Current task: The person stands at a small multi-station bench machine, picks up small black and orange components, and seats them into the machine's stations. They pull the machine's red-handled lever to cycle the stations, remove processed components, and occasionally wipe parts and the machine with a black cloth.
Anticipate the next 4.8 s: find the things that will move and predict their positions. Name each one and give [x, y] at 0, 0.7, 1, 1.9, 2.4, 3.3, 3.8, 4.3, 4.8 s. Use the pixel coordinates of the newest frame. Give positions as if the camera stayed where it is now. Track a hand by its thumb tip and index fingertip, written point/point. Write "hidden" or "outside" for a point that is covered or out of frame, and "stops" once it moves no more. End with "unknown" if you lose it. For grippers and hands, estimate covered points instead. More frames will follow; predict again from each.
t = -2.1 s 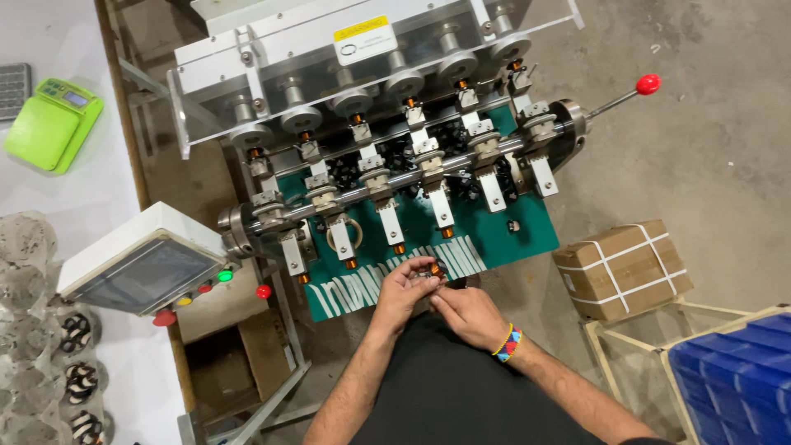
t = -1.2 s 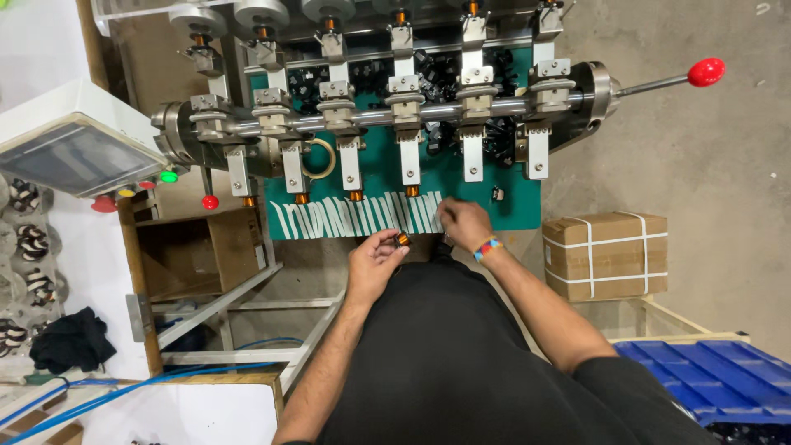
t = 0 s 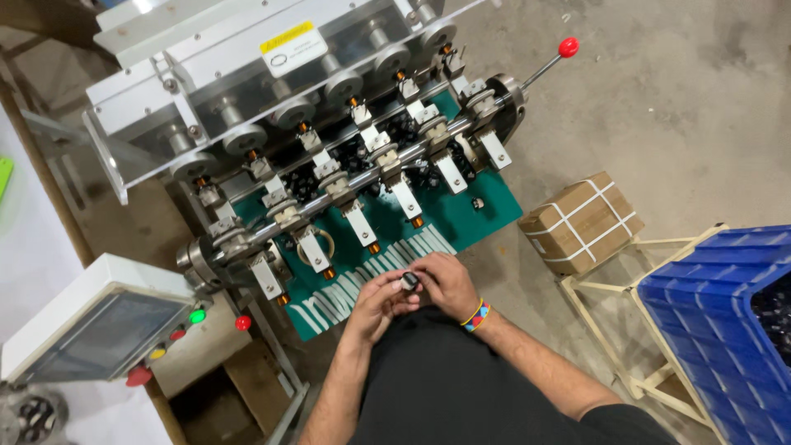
black bobbin with copper winding: [410, 282] [436, 258] [474, 246] [467, 202] stops
black bobbin with copper winding: [418, 221] [418, 221] [418, 221] [416, 222] [409, 271] [419, 236] [419, 268] [420, 253] [408, 275]
white tape strip: hidden hidden [441, 236] [441, 236] [441, 236] [441, 236] [441, 235] [430, 276] [405, 279]
left hand: [398, 284]/[411, 274] [444, 267]/[423, 234] [456, 243]/[443, 241] [415, 235]/[425, 240] [410, 284]/[409, 260] [421, 246]/[410, 233] [425, 276]/[409, 263] [422, 271]/[416, 241] [400, 284]/[405, 270]
right hand: [416, 272]/[414, 267] [449, 249]/[446, 245] [487, 244]/[477, 236] [414, 220]/[409, 232] [415, 257]/[423, 284] [447, 265]/[443, 265] [432, 223]/[431, 220] [422, 256]/[417, 242] [427, 277]/[426, 275]

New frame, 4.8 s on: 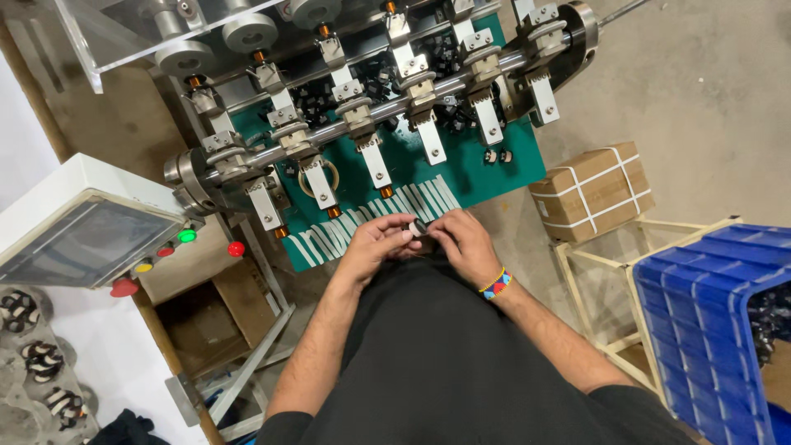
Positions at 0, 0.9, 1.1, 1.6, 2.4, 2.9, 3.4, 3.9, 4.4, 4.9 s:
black bobbin with copper winding: [418, 227] [464, 207] [472, 203] [482, 164] stops
black bobbin with copper winding: [386, 192] [386, 192] [386, 192] [386, 192] [406, 242] [431, 239] [437, 192] [420, 218] [428, 212] [420, 230]
white tape strip: [447, 192] [447, 192] [447, 192] [447, 192] [447, 192] [447, 192] [447, 192] [449, 189] [441, 241] [415, 233]
left hand: [407, 235]/[414, 220] [451, 213]/[450, 207] [455, 198]/[441, 200] [358, 204]/[351, 201] [402, 259]/[406, 231] [424, 246]/[428, 225] [437, 204]/[425, 187] [425, 228]/[411, 210] [425, 230]/[426, 203] [402, 231]/[415, 222]
right hand: [438, 233]/[437, 230] [475, 227]/[461, 203] [477, 205]/[472, 196] [470, 193]/[466, 183] [414, 226]/[423, 254] [438, 226]/[435, 227] [452, 224]/[449, 227] [442, 176]/[445, 173] [431, 220]/[429, 198] [432, 226]/[430, 220]

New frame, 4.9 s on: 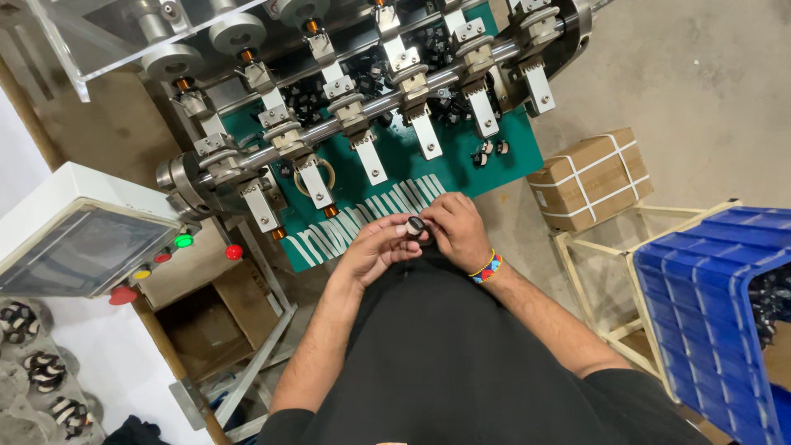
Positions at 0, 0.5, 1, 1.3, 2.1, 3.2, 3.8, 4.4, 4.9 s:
black bobbin with copper winding: [417, 226] [432, 213] [466, 202] [490, 159] stops
black bobbin with copper winding: [330, 211] [330, 211] [330, 211] [335, 217] [347, 230] [436, 186] [402, 216] [399, 218] [401, 235]
white tape strip: [412, 229] [436, 214] hidden hidden hidden hidden hidden hidden hidden
white tape strip: [439, 184] [439, 184] [439, 184] [439, 184] [439, 184] [439, 184] [439, 183] [414, 236] [397, 238]
left hand: [398, 227]/[412, 217] [434, 228]/[427, 187] [457, 202]/[442, 198] [321, 183]/[313, 178] [339, 241]/[330, 227] [440, 197]/[429, 177] [408, 225]/[393, 209] [399, 231]/[395, 206] [382, 238]/[396, 228]
right hand: [428, 221]/[426, 215] [438, 204]/[433, 200] [476, 200]/[465, 192] [486, 173]/[489, 160] [355, 221]/[355, 243] [452, 209]/[453, 210] [430, 172]/[430, 169] [409, 226]/[409, 200] [409, 229]/[406, 222]

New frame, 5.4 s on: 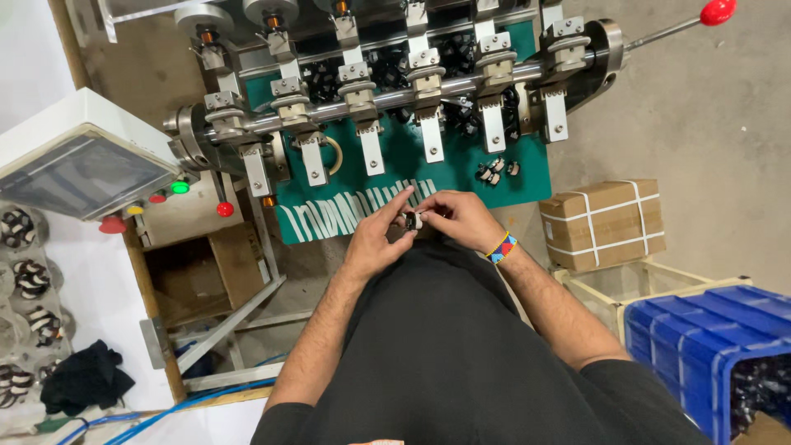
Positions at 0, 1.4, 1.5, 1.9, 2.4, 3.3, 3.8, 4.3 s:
black bobbin with copper winding: [413, 221] [459, 176] stops
black bobbin with copper winding: [268, 201] [268, 201] [269, 199] [306, 252] [369, 204] [423, 203] [371, 225] [378, 218]
white tape strip: [431, 187] [431, 187] [431, 187] [431, 187] [431, 187] [431, 187] [432, 196] [384, 250]
left hand: [413, 236]/[411, 189] [286, 207]/[289, 207] [311, 213]/[315, 212] [310, 266]/[308, 241] [371, 214]/[369, 191] [421, 216]/[411, 198] [375, 236]/[366, 216] [376, 235]/[378, 212]
right hand: [425, 215]/[421, 207] [313, 216]/[310, 201] [281, 202]/[279, 204] [328, 232]/[339, 259] [392, 238]/[392, 247] [429, 241]/[432, 243] [424, 182]/[428, 182] [381, 225]/[382, 204]

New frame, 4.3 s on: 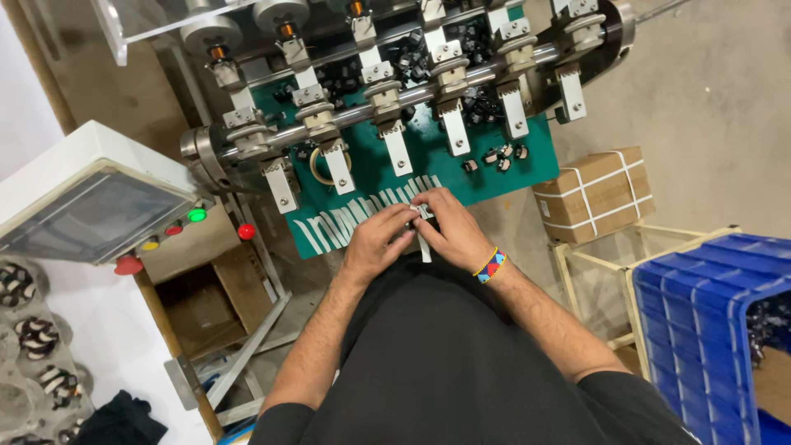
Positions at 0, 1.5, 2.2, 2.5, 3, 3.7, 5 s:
black bobbin with copper winding: [418, 215] [507, 204] [502, 175] stops
white tape strip: [424, 246] [507, 205] hidden hidden hidden hidden hidden
left hand: [413, 233]/[414, 209] [511, 216]/[510, 183] [433, 157]/[409, 124] [427, 107]/[409, 65] [423, 103]/[418, 82] [428, 116]/[422, 95] [454, 171]/[467, 187]
right hand: [418, 222]/[416, 200] [517, 196]/[515, 190] [503, 187]/[507, 181] [517, 239]/[520, 232] [519, 253]/[518, 254] [510, 252]/[509, 252] [484, 184]/[486, 172]

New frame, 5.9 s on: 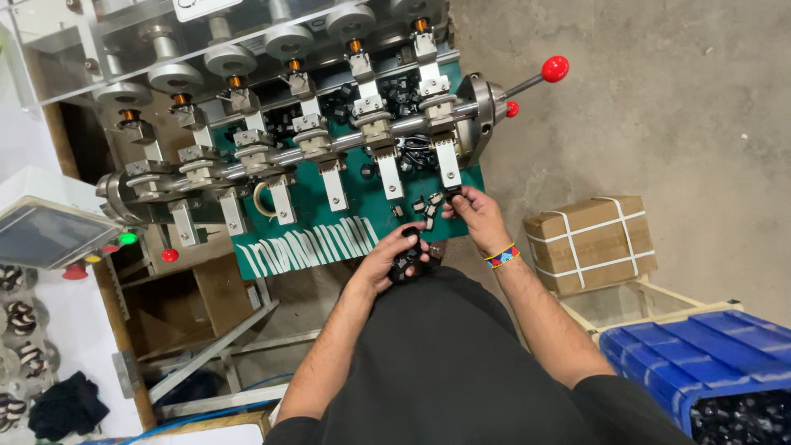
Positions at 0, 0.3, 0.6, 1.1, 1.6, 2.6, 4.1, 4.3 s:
handful of black bobbins: [407, 260] [400, 252] [394, 260] [378, 261] [374, 264] [346, 267] [289, 260] [297, 280]
empty black bobbin: hidden [414, 226] [409, 228] [386, 233] [385, 228] [397, 204] stops
empty black bobbin: hidden hidden hidden hidden hidden [363, 242] [364, 211] [364, 211]
empty black bobbin: hidden hidden hidden hidden hidden hidden [325, 245] [318, 223]
left hand: [410, 234]/[424, 225] [405, 219]/[421, 226] [400, 229]/[411, 229] [394, 235]/[399, 240] [375, 230]/[393, 237] [354, 238]/[362, 222] [305, 260]/[302, 236] [300, 260]/[313, 247]
right hand: [457, 197]/[448, 195] [430, 222]/[421, 210] [413, 234]/[405, 218] [395, 244]/[391, 221] [394, 237]/[395, 223] [369, 254]/[364, 241] [327, 245]/[326, 238] [323, 232]/[323, 224]

